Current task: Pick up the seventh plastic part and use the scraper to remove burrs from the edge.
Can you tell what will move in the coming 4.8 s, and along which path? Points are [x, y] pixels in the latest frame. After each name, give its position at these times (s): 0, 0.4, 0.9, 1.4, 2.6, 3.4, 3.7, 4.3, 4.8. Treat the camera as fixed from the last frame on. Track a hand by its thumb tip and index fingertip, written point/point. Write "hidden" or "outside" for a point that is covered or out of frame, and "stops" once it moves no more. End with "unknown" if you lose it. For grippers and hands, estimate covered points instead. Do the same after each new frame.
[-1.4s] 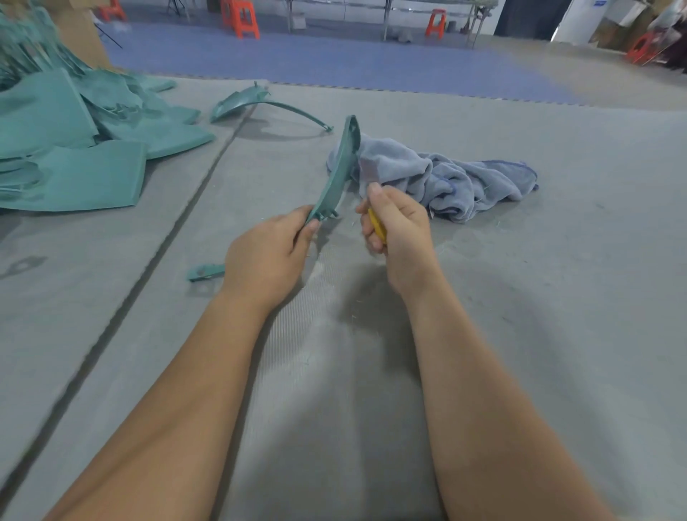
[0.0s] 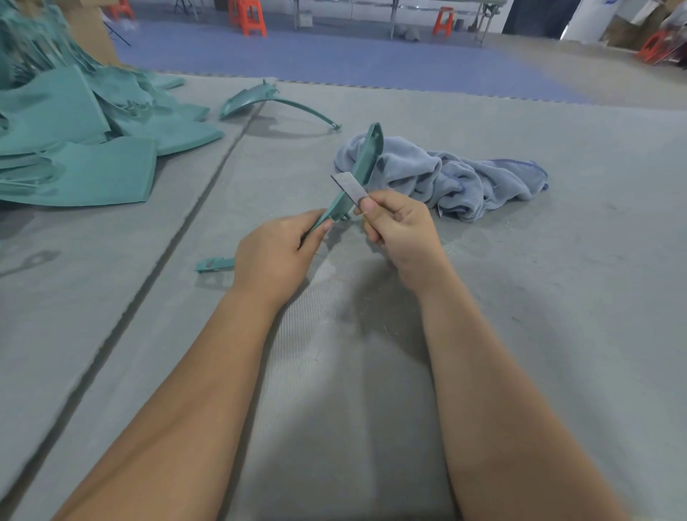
teal plastic part with a long curved arm: [356, 180] [363, 181] [351, 188] [359, 178] [358, 151] [328, 180] [303, 173] [303, 177] [306, 196]
yellow-handled scraper: [361, 200] [362, 205] [372, 197] [358, 202] [418, 186] [416, 198] [424, 192] [397, 195] [379, 195]
left hand: [324, 218]/[330, 214] [326, 222]/[334, 214] [320, 214]/[325, 221] [322, 216]/[326, 219] [283, 217]/[306, 193] [306, 219]/[310, 192] [292, 209]/[293, 180] [291, 210]/[290, 181] [285, 213]/[293, 193]
right hand: [362, 200]/[355, 210] [364, 207]/[357, 216] [372, 188]/[362, 200] [357, 210]/[352, 222] [395, 187]/[403, 190] [406, 200]/[408, 167] [400, 200]/[388, 199] [375, 192]/[373, 194] [381, 199]/[370, 209]

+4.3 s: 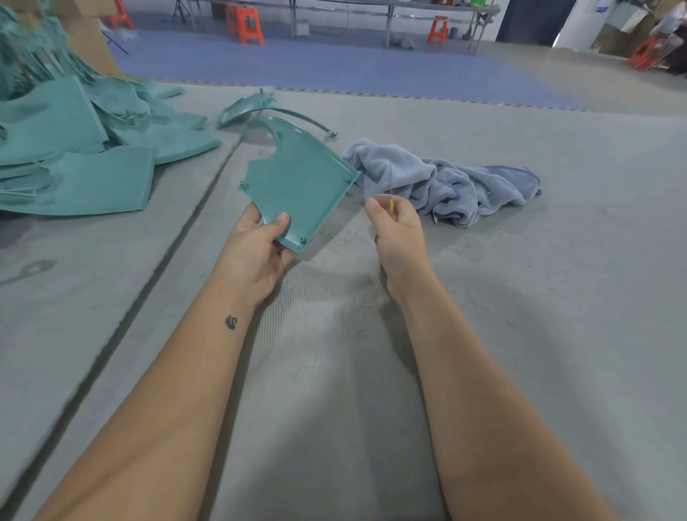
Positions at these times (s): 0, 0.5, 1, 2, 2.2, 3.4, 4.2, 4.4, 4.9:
teal plastic part with a long curved arm: [298, 185] [302, 203] [312, 208] [299, 190] [298, 190] [288, 190] [285, 181] [286, 180] [299, 182]
yellow-handled scraper: [392, 202] [374, 201] [367, 207] [366, 204] [365, 205] [333, 225] [352, 213] [323, 231] [312, 254]
left hand: [287, 217]/[286, 189] [281, 221]/[288, 201] [298, 223]/[299, 211] [277, 212]/[279, 196] [277, 213]/[277, 197] [271, 216]/[268, 200] [281, 214]/[278, 189] [276, 211]/[278, 192] [280, 212]/[287, 195]
right hand: [370, 199]/[368, 201] [375, 206]/[366, 216] [367, 213]/[361, 224] [372, 205]/[366, 223] [372, 208]/[367, 226] [345, 224]/[345, 243] [363, 200]/[330, 223] [331, 226]/[329, 243] [321, 240]/[322, 258]

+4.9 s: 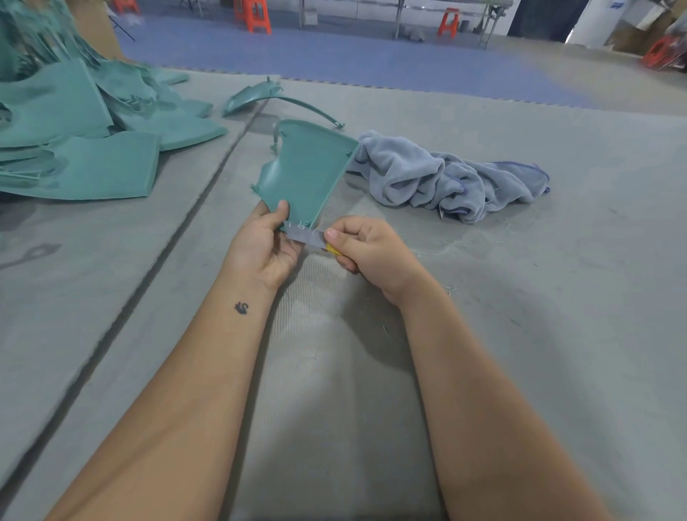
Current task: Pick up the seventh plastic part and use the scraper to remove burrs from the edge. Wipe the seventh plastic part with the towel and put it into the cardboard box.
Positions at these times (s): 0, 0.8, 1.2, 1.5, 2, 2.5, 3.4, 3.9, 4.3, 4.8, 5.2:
teal plastic part with a long curved arm: [306, 172] [303, 176] [320, 184] [308, 171] [316, 155] [313, 151] [312, 165] [333, 175] [293, 193] [301, 193] [300, 192]
yellow-handled scraper: [320, 244] [332, 234] [395, 196] [399, 193] [395, 192] [365, 208] [359, 237] stops
blue-gray towel: [447, 179] [447, 179] [447, 179] [447, 179] [447, 179] [447, 179] [447, 179] [447, 179] [447, 179] [448, 175] [450, 123]
left hand: [286, 203]/[294, 185] [288, 206]/[292, 184] [297, 211]/[302, 188] [291, 207]/[292, 180] [297, 199]/[299, 165] [296, 199]/[294, 166] [283, 198]/[292, 176] [302, 209]/[311, 189] [281, 178]/[304, 175] [298, 198]/[298, 180] [301, 200]/[302, 179]
right hand: [327, 232]/[328, 250] [339, 225]/[339, 244] [397, 199]/[387, 207] [413, 186]/[388, 193] [394, 196]/[390, 202] [366, 212]/[364, 219] [387, 174]/[352, 200] [330, 202]/[333, 202] [331, 230]/[328, 210] [401, 188]/[388, 195] [464, 108]/[474, 81]

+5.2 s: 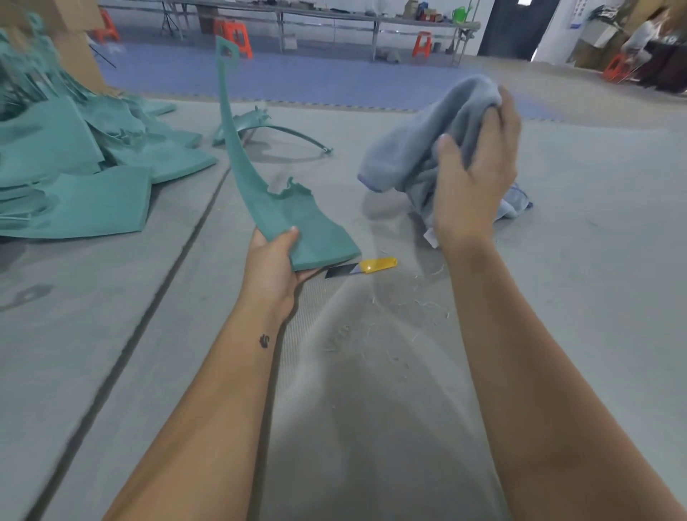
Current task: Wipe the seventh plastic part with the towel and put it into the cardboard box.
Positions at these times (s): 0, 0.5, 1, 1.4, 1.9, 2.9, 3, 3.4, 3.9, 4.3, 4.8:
teal plastic part with a long curved arm: [295, 222] [293, 220] [301, 204] [297, 215] [282, 205] [335, 249] [336, 249] [341, 252] [333, 243] [302, 230] [287, 208]
blue-gray towel: [438, 156] [437, 223] [431, 214] [435, 225] [416, 230] [438, 226] [438, 225] [444, 225] [453, 225] [432, 237] [430, 235]
left hand: [297, 230]/[297, 209] [299, 228]/[296, 208] [291, 216]/[291, 200] [290, 223]/[291, 203] [284, 210]/[299, 199] [322, 230]/[340, 229] [322, 229]/[340, 227] [322, 232]/[341, 228] [311, 226]/[330, 221] [279, 219]/[301, 213] [261, 213]/[292, 197]
right hand: [450, 141]/[457, 115] [374, 190]/[369, 198] [413, 177]/[409, 185] [372, 181]/[372, 194] [302, 228]/[308, 197] [377, 209]/[382, 235] [378, 209]/[384, 235] [376, 216]/[391, 235] [408, 200]/[407, 229] [352, 239]/[360, 252] [312, 230]/[345, 218]

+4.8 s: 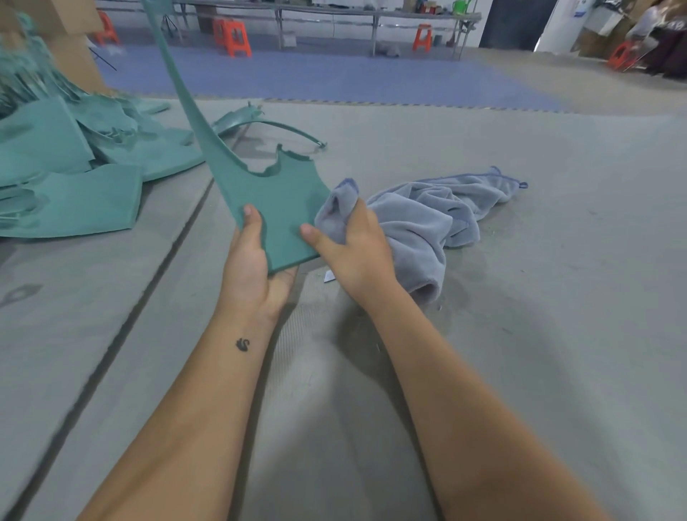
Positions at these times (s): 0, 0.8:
teal plastic part with a long curved arm: [275, 201] [293, 216]
left hand: [248, 207]/[280, 190] [266, 211]/[299, 202]
right hand: [301, 223]/[336, 211] [348, 223]/[344, 218]

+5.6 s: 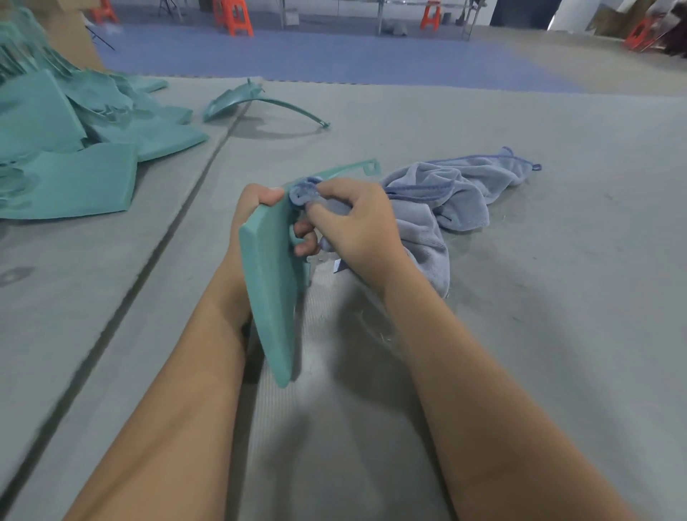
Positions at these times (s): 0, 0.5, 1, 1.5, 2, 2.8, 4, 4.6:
teal plastic part with a long curved arm: hidden hidden [258, 248] [304, 197] [303, 200] [275, 194] [272, 206] [291, 234]
blue-gray towel: [427, 204] [444, 201] [425, 207] [435, 206] [419, 202] [400, 218] [410, 218] [425, 209]
right hand: [311, 206]/[302, 214] [393, 186]/[385, 200] [334, 181]/[323, 175] [330, 175]/[330, 172] [406, 172]/[405, 170] [270, 243]/[273, 261] [281, 226]/[280, 232] [320, 193]/[331, 152]

